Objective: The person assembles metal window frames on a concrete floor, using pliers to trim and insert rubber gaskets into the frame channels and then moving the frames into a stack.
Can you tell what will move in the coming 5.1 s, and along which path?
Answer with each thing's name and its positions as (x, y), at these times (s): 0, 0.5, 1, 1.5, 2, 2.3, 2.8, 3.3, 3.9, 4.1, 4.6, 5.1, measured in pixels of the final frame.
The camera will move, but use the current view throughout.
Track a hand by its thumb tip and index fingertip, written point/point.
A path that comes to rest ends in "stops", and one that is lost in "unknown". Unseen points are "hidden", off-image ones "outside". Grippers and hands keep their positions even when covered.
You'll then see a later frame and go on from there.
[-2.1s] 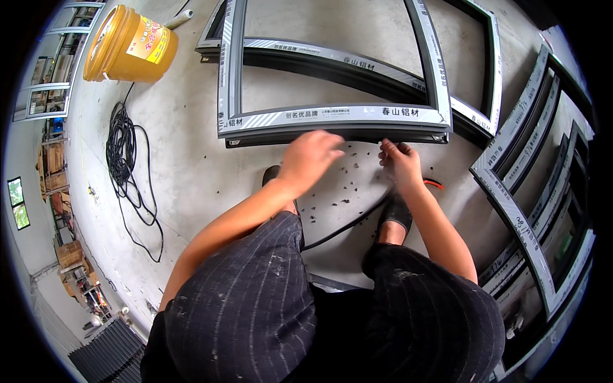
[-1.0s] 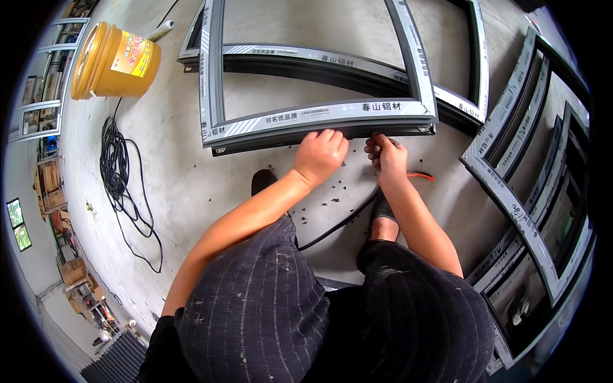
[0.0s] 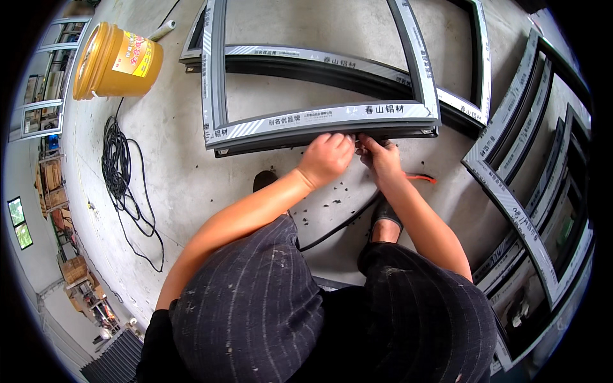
gray aluminum window frame: (315, 44) (315, 44) (315, 44) (315, 44) (315, 44) (315, 44) (315, 44) (315, 44) (309, 10) (308, 6) (296, 10) (272, 42)
left hand: (344, 153)/(350, 143) (330, 151)/(331, 148) (325, 149)/(325, 148) (292, 159)/(296, 145) (280, 163)/(286, 147) (299, 162)/(307, 144) (270, 169)/(275, 152) (222, 178)/(218, 162) (299, 150)/(285, 117) (304, 139)/(285, 106) (304, 142)/(289, 119) (266, 190)/(253, 171)
right hand: (363, 135)/(364, 139) (357, 138)/(358, 140) (347, 139)/(347, 140) (334, 141)/(333, 142) (327, 142)/(330, 144) (365, 137)/(366, 142) (411, 147)/(406, 147) (444, 143)/(441, 143) (433, 119)/(437, 118) (432, 123)/(438, 119) (440, 123)/(428, 124) (403, 168)/(399, 166)

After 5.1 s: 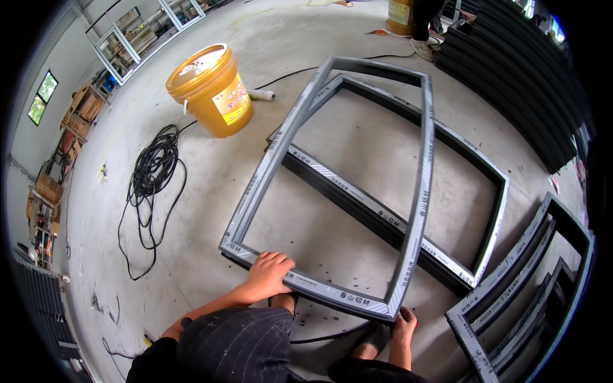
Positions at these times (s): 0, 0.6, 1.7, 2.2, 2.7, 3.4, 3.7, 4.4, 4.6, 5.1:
gray aluminum window frame: (350, 177) (299, 167) (302, 162) stops
gray aluminum window frame: (395, 170) (395, 170) (395, 170) (395, 170) (395, 170) (395, 170) (395, 170) (406, 171) (401, 180) (400, 183)
gray aluminum window frame: (532, 306) (532, 306) (532, 306) (532, 306) (537, 299) (553, 293) (541, 299) (528, 304) (525, 305) (531, 295)
left hand: (291, 286)/(290, 268) (322, 275)/(312, 280) (299, 262)/(281, 274) (305, 263)/(299, 257) (443, 327)/(450, 304) (449, 342)/(456, 319) (444, 308)/(447, 290) (446, 245)/(432, 245) (433, 250)/(416, 254) (430, 253)/(413, 257)
right hand: (397, 308)/(394, 306) (341, 298)/(343, 296) (438, 267)/(451, 252) (462, 364)/(467, 363) outside unknown

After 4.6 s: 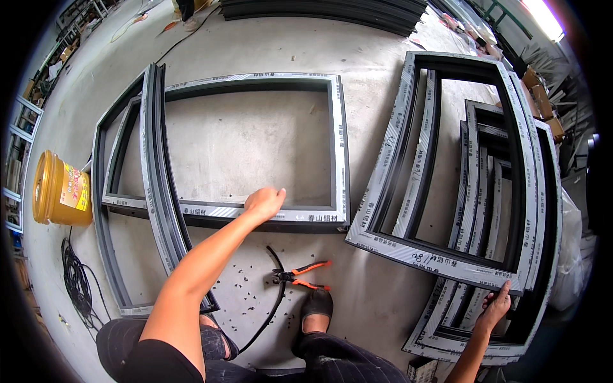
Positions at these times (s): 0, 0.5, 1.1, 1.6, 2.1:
gray aluminum window frame: (228, 146) (222, 151) (222, 143) (210, 146) (196, 148)
gray aluminum window frame: (452, 168) (442, 160) stops
left hand: (285, 190)/(275, 204) (279, 196)/(270, 211) (299, 178)/(288, 195) (296, 190)/(289, 196) (168, 235)/(163, 241)
right hand: (511, 282)/(498, 294) (372, 266)/(376, 250) (370, 251)/(373, 225) (319, 220)/(313, 187) (318, 213)/(314, 186)

